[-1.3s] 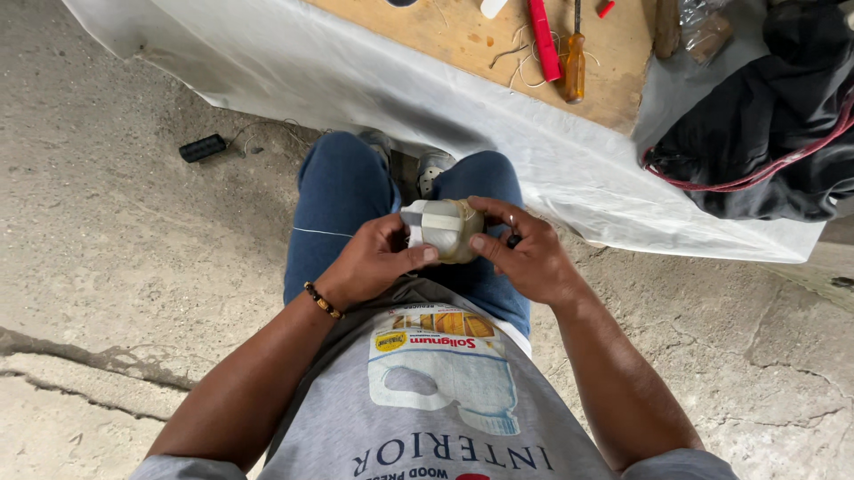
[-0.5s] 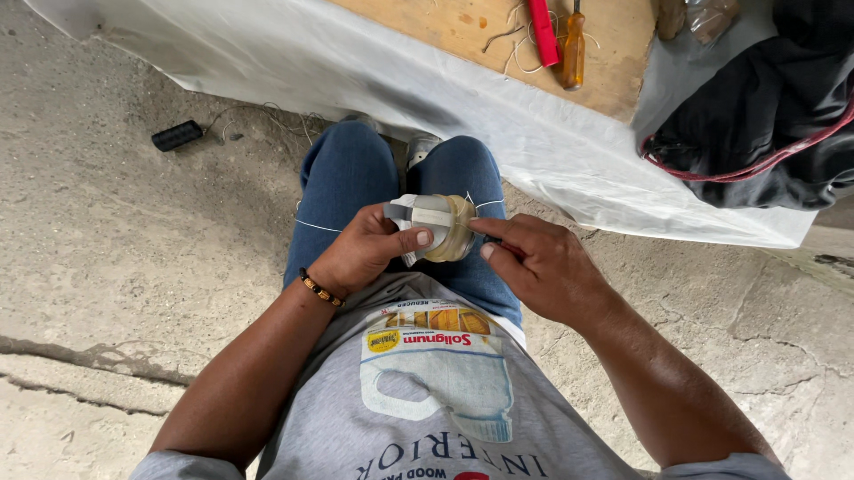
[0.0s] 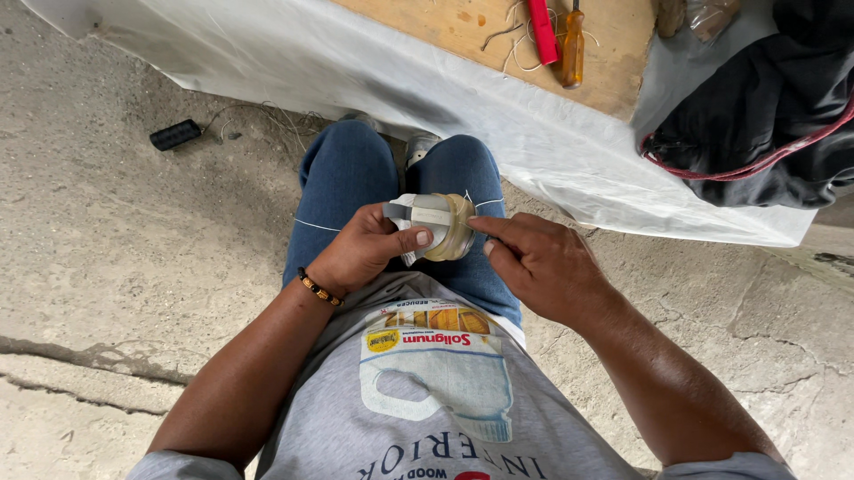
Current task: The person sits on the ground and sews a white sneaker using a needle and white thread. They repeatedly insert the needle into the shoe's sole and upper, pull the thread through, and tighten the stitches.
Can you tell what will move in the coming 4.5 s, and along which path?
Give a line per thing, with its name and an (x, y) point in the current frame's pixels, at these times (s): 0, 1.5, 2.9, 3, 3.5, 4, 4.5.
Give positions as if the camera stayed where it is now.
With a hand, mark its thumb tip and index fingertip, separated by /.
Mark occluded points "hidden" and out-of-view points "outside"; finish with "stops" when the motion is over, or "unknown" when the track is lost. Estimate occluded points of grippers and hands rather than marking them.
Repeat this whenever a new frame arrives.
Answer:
stitching awl with red and black handle: (494, 240) hidden (473, 220) (472, 223) (479, 224) (493, 228) (490, 226)
white thread: (318, 225) (318, 225) (318, 225) (318, 225) (318, 225) (372, 231) (376, 229)
left hand: (434, 233)/(437, 221) (435, 241)/(441, 232) (438, 229)/(439, 222) (438, 227)/(441, 221) (434, 235)/(428, 230) (353, 236)/(336, 209) (359, 231)/(370, 231)
right hand: (491, 243)/(471, 220) (482, 239)/(474, 240) (463, 227)/(464, 220) (462, 224)/(464, 224) (467, 234)/(472, 210) (483, 238)/(482, 216) (486, 234)/(487, 220)

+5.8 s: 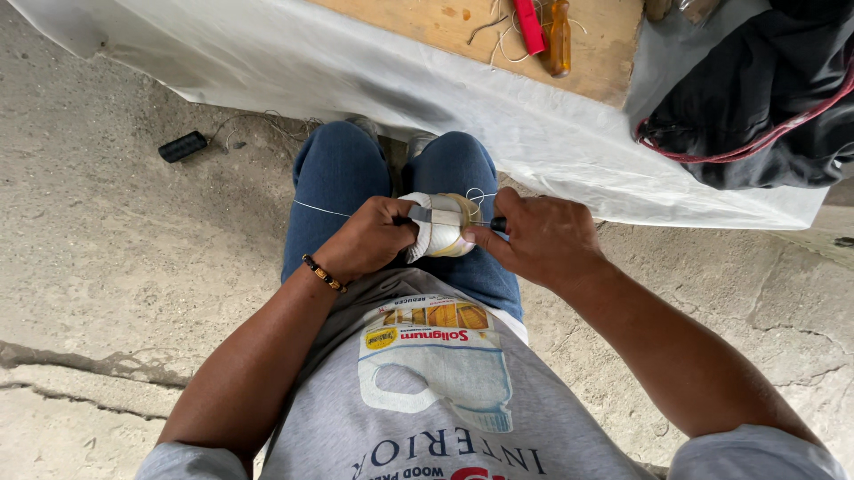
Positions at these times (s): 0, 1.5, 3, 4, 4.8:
white sneaker with tan sole: (438, 224) (421, 221) (413, 223) (417, 226) (432, 225)
stitching awl with red and black handle: (498, 224) (483, 220) (464, 228) (498, 209) (585, 243)
white thread: (324, 209) (323, 201) (341, 207) (450, 206) (483, 206)
left hand: (418, 223)/(438, 221) (273, 201)/(266, 217) (325, 186)/(322, 171) (389, 194)/(387, 174) (451, 224)/(455, 208)
right hand: (468, 232)/(508, 219) (451, 225)/(473, 213) (476, 239)/(462, 234) (487, 215)/(483, 198) (597, 225)/(547, 217)

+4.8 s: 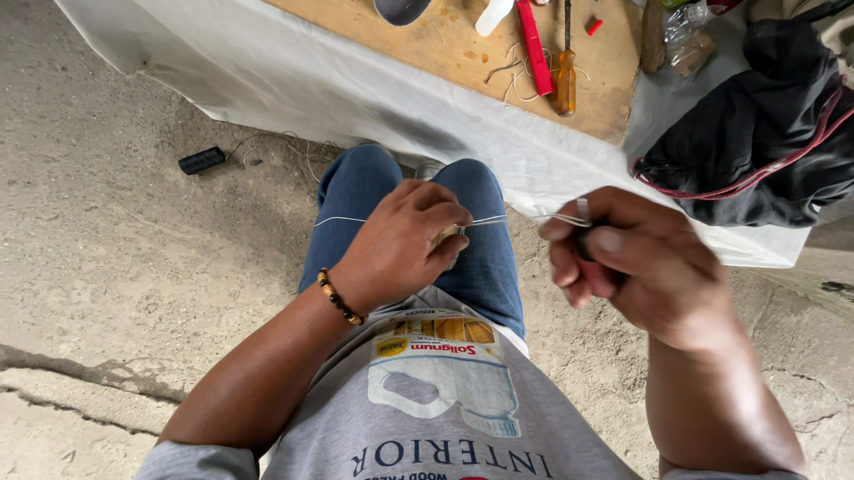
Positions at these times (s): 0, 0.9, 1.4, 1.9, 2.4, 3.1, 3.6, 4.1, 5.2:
white sneaker with tan sole: (446, 240) (439, 241) (429, 245) (447, 244) (440, 250) (446, 259) (425, 240) (430, 237) (432, 236)
stitching awl with red and black handle: (590, 256) (523, 217) (491, 241) (655, 251) (512, 227) (496, 237) (486, 242) (489, 234) (488, 235)
white thread: (500, 219) (459, 225) (451, 204) (531, 234) (488, 202) (515, 188) (454, 200) (379, 239) (371, 220)
left hand: (463, 241)/(468, 226) (471, 183)/(469, 129) (455, 167)/(464, 155) (481, 238)/(474, 237) (500, 186)/(509, 165) (509, 197)/(527, 179) (384, 207)/(383, 194) (339, 231)/(338, 250) (353, 219)/(330, 237)
right hand: (601, 240)/(555, 232) (488, 217)/(485, 213) (456, 248)/(455, 225) (598, 263)/(596, 239) (477, 232)/(476, 236) (462, 241)/(468, 253) (444, 251)/(473, 238) (447, 242)/(476, 240) (450, 237)/(476, 242)

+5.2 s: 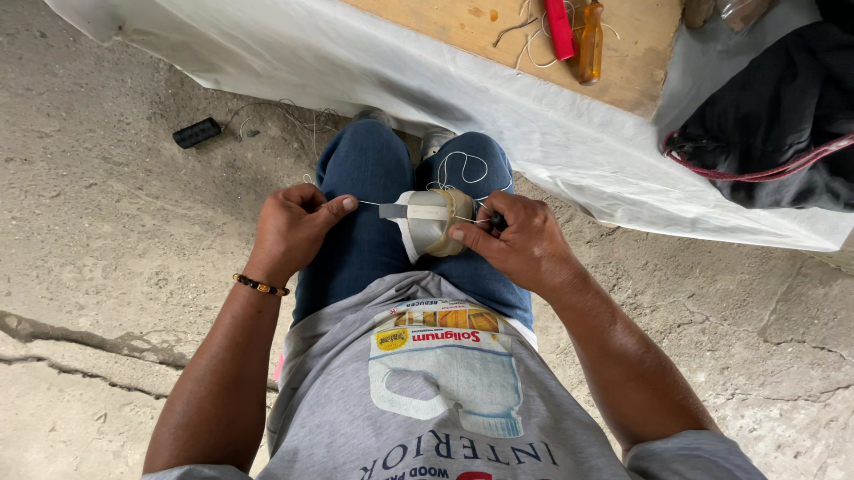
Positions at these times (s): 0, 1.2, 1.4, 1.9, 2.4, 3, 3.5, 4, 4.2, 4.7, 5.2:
stitching awl with red and black handle: (495, 221) (512, 220) (526, 220) (519, 237) (514, 235) (505, 233) (498, 231) (494, 223) (488, 226) (504, 221) (504, 220)
white thread: (368, 204) (346, 201) (346, 201) (346, 201) (346, 201) (346, 201) (346, 201) (346, 201) (346, 201) (381, 202) (383, 211)
left hand: (351, 200)/(328, 219) (441, 224)/(432, 236) (449, 223)/(444, 224) (446, 220)/(450, 210) (446, 221)/(449, 211) (454, 225)/(450, 230) (455, 225)/(455, 224) (448, 224)/(450, 221) (452, 223)/(453, 219) (385, 210)/(387, 178) (355, 211)/(363, 217)
right hand: (454, 225)/(482, 229) (474, 228)/(479, 186) (502, 220)/(507, 186) (499, 234)/(490, 210) (505, 232)/(487, 210) (504, 234)/(487, 232) (494, 234)/(484, 229) (476, 233)/(481, 224) (474, 229)/(482, 222) (491, 231)/(494, 211) (493, 229)/(493, 211)

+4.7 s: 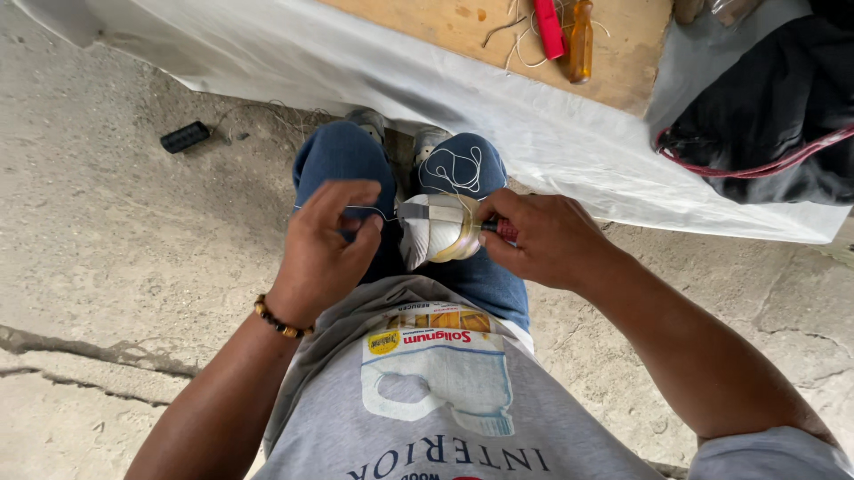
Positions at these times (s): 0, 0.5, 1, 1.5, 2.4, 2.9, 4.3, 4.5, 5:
stitching awl with red and black handle: (498, 227) (498, 226) (496, 225) (497, 223) (490, 227) (508, 224) (485, 232) (497, 229) (483, 208)
white thread: (374, 209) (375, 219) (392, 220) (401, 220) (323, 217) (320, 214) (336, 195) (361, 192) (443, 201)
left hand: (377, 218)/(378, 186) (347, 221)/(355, 226) (403, 227)/(398, 208) (372, 219)/(380, 211) (431, 230)/(452, 218) (426, 231)/(444, 215) (290, 190)/(288, 192) (347, 172)/(344, 166) (338, 202)/(347, 183)
right hand: (485, 237)/(488, 217) (486, 235)/(486, 217) (489, 231)/(488, 217) (491, 229)/(489, 216) (478, 225)/(490, 222) (471, 234)/(516, 230) (454, 239)/(472, 220) (479, 232)/(477, 216) (460, 218)/(451, 198)

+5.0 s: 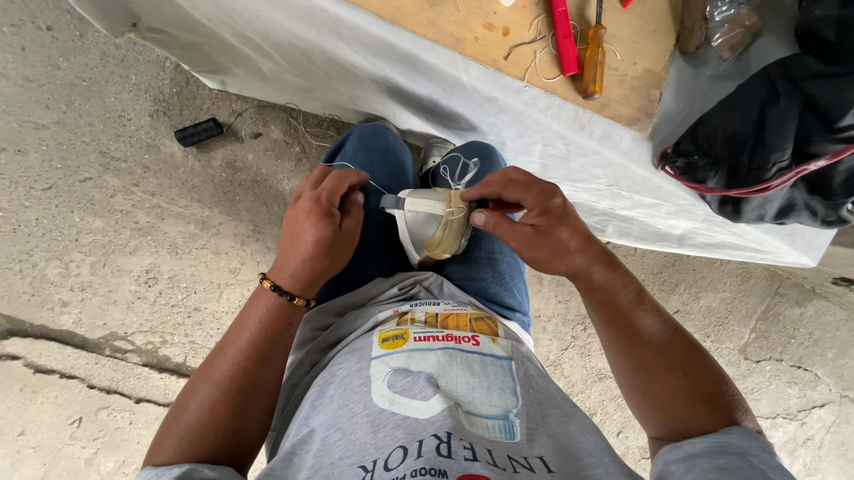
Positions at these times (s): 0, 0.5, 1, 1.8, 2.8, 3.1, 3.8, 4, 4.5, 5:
white sneaker with tan sole: (431, 223) (431, 223) (437, 224) (456, 240) (456, 240) (456, 240) (456, 240) (456, 240) (442, 226) (444, 221)
stitching awl with red and black handle: (496, 205) (486, 208) (567, 277) (542, 260) (809, 308) (567, 220) (539, 247) (547, 254) (491, 232) (493, 225)
white thread: (456, 200) (462, 208) (501, 224) (519, 177) (659, 208) (517, 206) (484, 209) (489, 211) (357, 210) (383, 208)
left hand: (355, 194)/(366, 177) (366, 195)/(372, 178) (405, 203)/(413, 183) (528, 156)/(521, 162) (519, 203)/(517, 204) (515, 199)/(489, 205) (361, 203)/(362, 202) (382, 212)/(384, 184) (304, 194)/(300, 232) (381, 203)/(360, 200)
right hand: (475, 214)/(467, 194) (494, 217)/(489, 205) (576, 262)/(531, 260) (513, 270)/(515, 271) (799, 289)/(834, 287) (546, 214)/(551, 191) (539, 210)/(536, 238) (556, 214)/(536, 241) (452, 227)/(485, 226) (455, 225)/(483, 225)

